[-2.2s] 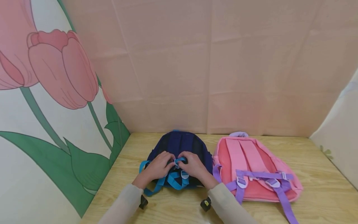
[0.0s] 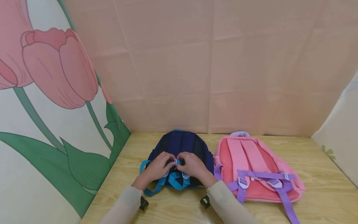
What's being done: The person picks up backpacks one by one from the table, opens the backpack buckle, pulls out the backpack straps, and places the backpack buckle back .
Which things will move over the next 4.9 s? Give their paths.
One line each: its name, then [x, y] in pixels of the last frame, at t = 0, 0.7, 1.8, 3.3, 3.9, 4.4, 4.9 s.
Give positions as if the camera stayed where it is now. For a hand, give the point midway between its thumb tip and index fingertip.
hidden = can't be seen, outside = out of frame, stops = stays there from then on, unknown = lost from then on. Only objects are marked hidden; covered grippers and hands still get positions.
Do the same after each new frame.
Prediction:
right hand: [183, 164] [184, 163] [186, 163] [190, 163] stops

